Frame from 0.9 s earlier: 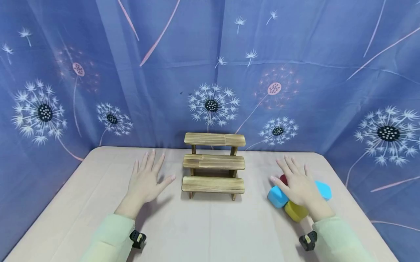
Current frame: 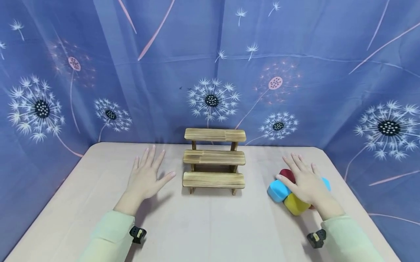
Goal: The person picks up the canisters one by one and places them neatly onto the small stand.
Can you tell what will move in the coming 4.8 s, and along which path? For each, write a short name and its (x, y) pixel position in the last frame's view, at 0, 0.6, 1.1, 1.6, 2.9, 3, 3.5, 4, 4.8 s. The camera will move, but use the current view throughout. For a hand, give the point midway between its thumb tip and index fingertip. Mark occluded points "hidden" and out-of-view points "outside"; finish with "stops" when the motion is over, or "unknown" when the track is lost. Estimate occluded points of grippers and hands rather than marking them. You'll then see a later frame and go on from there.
blue square canister: (278, 191) (278, 191) (278, 191) (279, 192) (278, 191) (278, 190) (280, 185) (278, 181) (276, 175)

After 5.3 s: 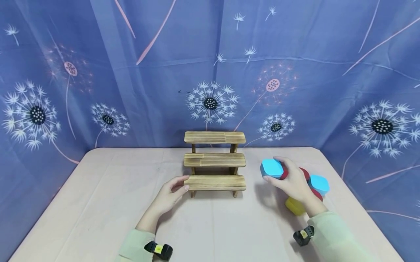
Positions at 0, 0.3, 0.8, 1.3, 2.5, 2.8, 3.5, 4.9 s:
blue square canister: (272, 170) (269, 167) (266, 163) (262, 158) (255, 155) (253, 151) (243, 140) (221, 132)
right hand: (272, 166) (270, 164) (266, 161) (263, 156) (255, 154) (253, 148) (243, 139) (219, 128)

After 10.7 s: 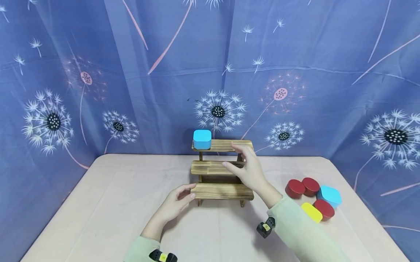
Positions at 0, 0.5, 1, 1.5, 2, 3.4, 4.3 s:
right hand: (230, 155) (236, 160) (243, 166) (250, 172) (260, 178) (298, 192) (310, 198)

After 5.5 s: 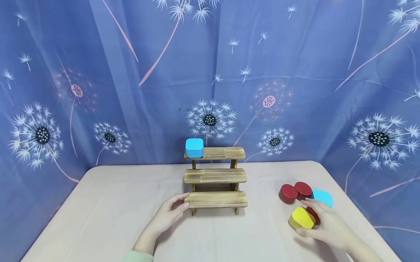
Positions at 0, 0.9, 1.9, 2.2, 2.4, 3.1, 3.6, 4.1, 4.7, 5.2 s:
yellow square canister: (301, 220) (300, 218) (302, 208) (300, 204) (299, 201) (298, 196) (293, 191) (284, 184) (278, 181) (274, 176)
right hand: (302, 215) (299, 217) (300, 205) (300, 202) (299, 199) (298, 193) (293, 188) (284, 182) (279, 179) (276, 175)

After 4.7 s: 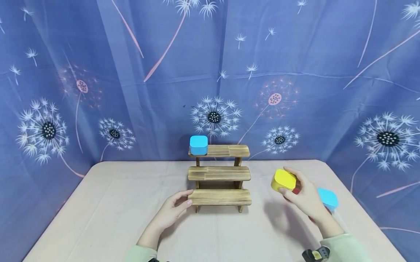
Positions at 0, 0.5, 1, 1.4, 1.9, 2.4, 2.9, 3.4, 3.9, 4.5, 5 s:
yellow square canister: (283, 180) (279, 176) (272, 168) (269, 161) (264, 156) (261, 151) (254, 147) (248, 145) (243, 146) (240, 145) (236, 145)
right hand: (284, 178) (281, 174) (273, 166) (271, 160) (266, 155) (262, 150) (256, 146) (250, 145) (246, 144) (243, 144) (238, 143)

